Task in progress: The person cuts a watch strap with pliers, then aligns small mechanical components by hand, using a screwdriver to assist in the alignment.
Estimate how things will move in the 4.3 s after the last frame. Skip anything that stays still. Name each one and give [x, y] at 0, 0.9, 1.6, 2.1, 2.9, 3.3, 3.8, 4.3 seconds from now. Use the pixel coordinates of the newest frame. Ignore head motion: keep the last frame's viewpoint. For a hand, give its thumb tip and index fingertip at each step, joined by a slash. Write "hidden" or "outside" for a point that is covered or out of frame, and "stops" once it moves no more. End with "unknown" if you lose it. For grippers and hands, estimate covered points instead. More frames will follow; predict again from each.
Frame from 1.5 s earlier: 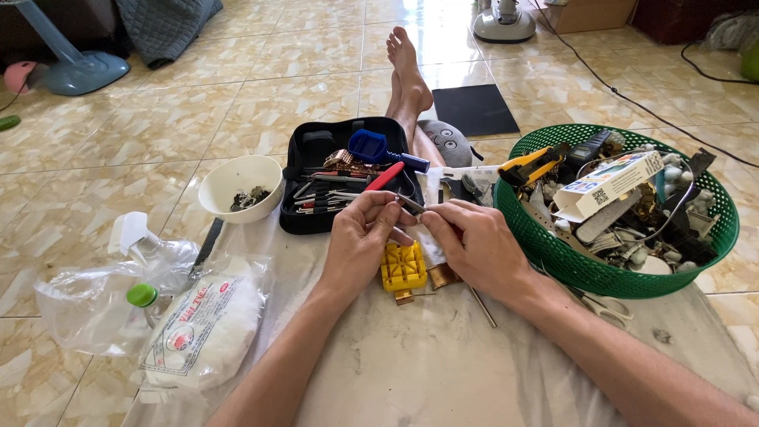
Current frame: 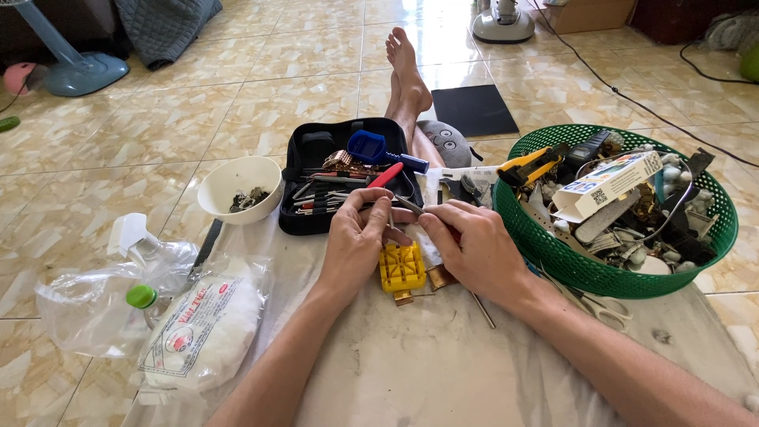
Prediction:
thin metal pin punch: [390, 215] [394, 202] [383, 209] [397, 199] stops
left hand: [384, 199]/[391, 192] [393, 200]/[396, 196] [371, 196]/[384, 196] [397, 206]/[396, 205] [403, 210]/[411, 203] [400, 211]/[411, 205] stops

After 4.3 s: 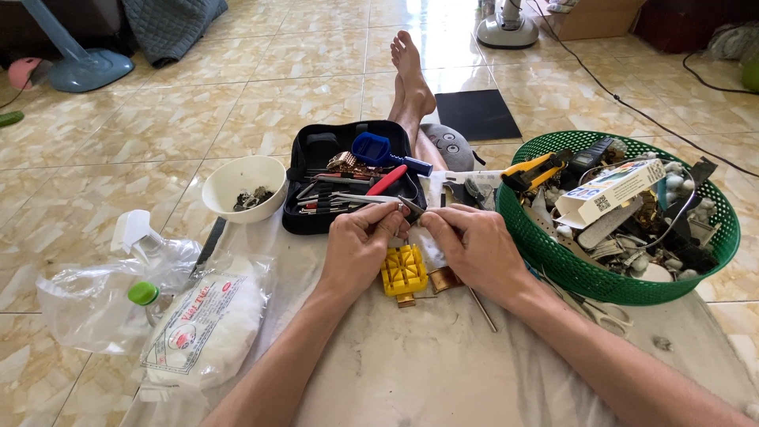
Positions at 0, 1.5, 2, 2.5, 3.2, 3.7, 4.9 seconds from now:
left hand: [400, 215]/[409, 210] [396, 215]/[408, 210] [398, 215]/[408, 209] [400, 215]/[411, 207] [394, 211]/[410, 205] [397, 214]/[409, 204] [388, 201]/[390, 199]

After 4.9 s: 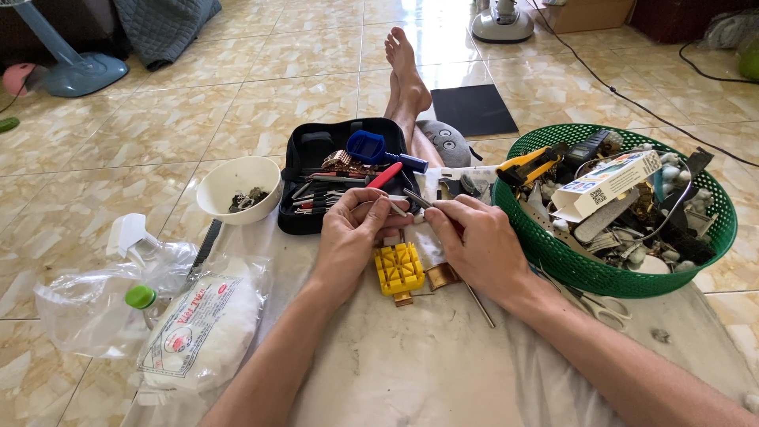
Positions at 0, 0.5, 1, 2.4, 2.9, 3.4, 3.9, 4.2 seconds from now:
red-handled pliers: [423, 204] [421, 209] [423, 210] [433, 216] [435, 232] [429, 227] [437, 234] [431, 227]
yellow plastic watch band holder: [400, 268] [400, 268] [400, 268] [398, 263] [350, 245] [340, 277] stops
curved gold watch case: [441, 275] [441, 275] [441, 275] [441, 275] [440, 276] [411, 262] stops
left hand: [383, 198]/[386, 195] [398, 208]/[384, 198] [365, 194]/[369, 185] [422, 290]/[418, 243] [372, 261]/[366, 258] [379, 252]/[380, 245] [378, 259]/[386, 230] [382, 259]/[377, 255]
right hand: [429, 212]/[426, 208] [427, 215]/[423, 211] [426, 217]/[424, 213] [436, 226]/[430, 204] [445, 293]/[432, 271] [427, 270]/[410, 245] [435, 243]/[425, 227] [433, 236]/[425, 228]

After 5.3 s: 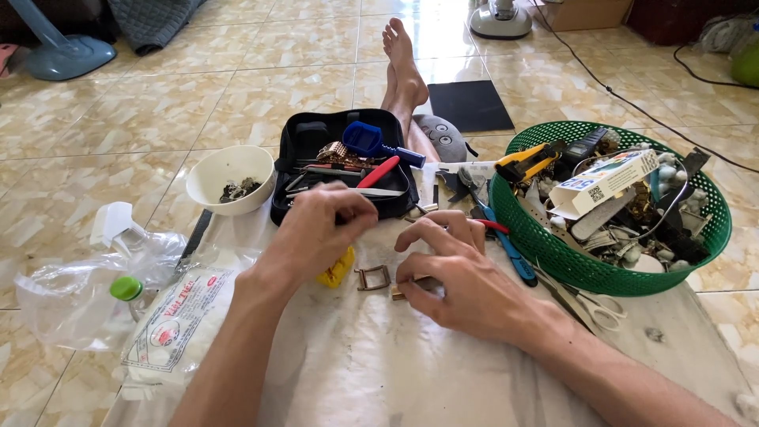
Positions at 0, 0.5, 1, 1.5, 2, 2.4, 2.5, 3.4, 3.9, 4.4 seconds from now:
red-handled pliers: [444, 222] [438, 230] [445, 236] [448, 244] [358, 190] [375, 186] stops
yellow plastic watch band holder: [336, 266] [336, 266] [336, 266] [336, 266] [336, 266] [336, 266] [345, 257] [327, 169] stops
small watchmaker's hammer: [462, 273] [462, 273] [462, 273] [462, 273] [462, 273] [462, 273] [462, 273] [450, 227] [409, 222] [377, 183]
left hand: [374, 224]/[377, 223] [382, 220]/[377, 225] [402, 243]/[409, 222] [439, 250]/[444, 237] [350, 198]/[348, 180] [386, 260]/[388, 239] [377, 295]/[375, 245] [375, 179]/[379, 173] [394, 180]/[405, 203] [388, 183]/[386, 184]
right hand: [403, 292]/[406, 287] [427, 237]/[431, 236] [478, 220]/[452, 198] [488, 214]/[467, 187] [462, 248]/[452, 240] [462, 250]/[456, 245] [454, 245]/[444, 245] [456, 235]/[462, 241] [421, 262]/[429, 264] [429, 241]/[431, 248]

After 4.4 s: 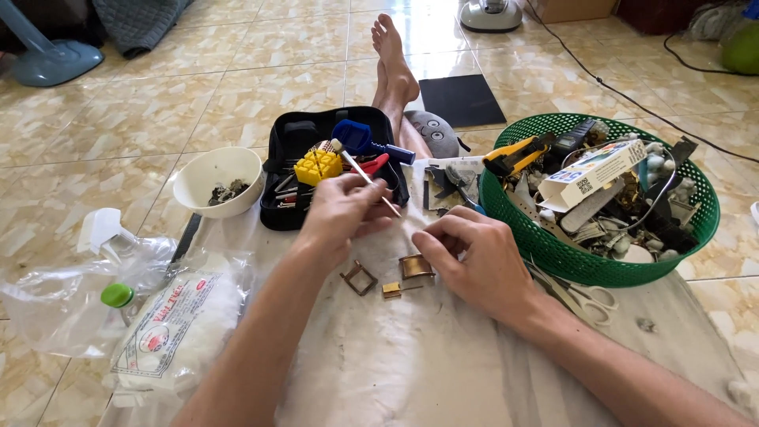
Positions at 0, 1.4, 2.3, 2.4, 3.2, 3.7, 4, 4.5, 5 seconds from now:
small watchmaker's hammer: [368, 179] [343, 173] [333, 177] stops
rectangular metal watch frame: [359, 280] [359, 280] [399, 229] [407, 228] [398, 231] [399, 222] stops
left hand: [380, 179]/[378, 181] [340, 192]/[339, 179] [398, 244]/[396, 221] [410, 242]/[405, 212] [392, 208]/[397, 217] [401, 239]/[408, 211] [398, 228]/[405, 209] [391, 215]/[401, 212] [390, 224]/[398, 213]
right hand: [421, 237]/[423, 243] [441, 240]/[425, 226] [429, 236]/[417, 221] [430, 228]/[420, 215] [417, 234]/[410, 226] [428, 224]/[414, 213] [428, 223]/[417, 211] [416, 219]/[413, 208] [415, 220]/[414, 213]

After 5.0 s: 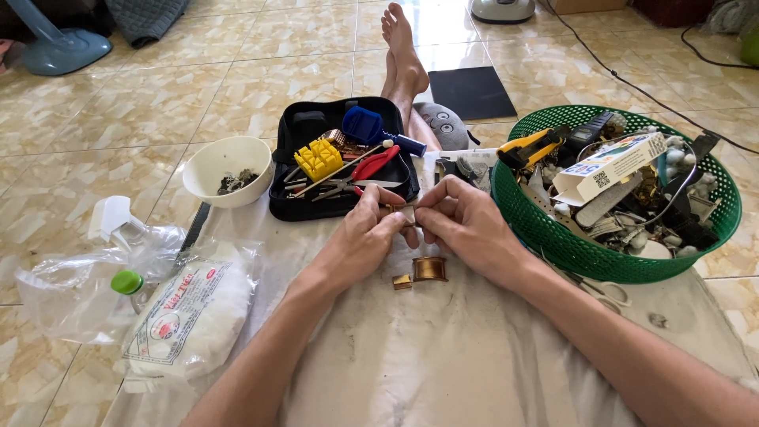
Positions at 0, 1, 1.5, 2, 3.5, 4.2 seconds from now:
right hand: [422, 214]/[421, 207] [422, 207]/[421, 201] [431, 206]/[425, 191] [428, 212]/[423, 201] stops

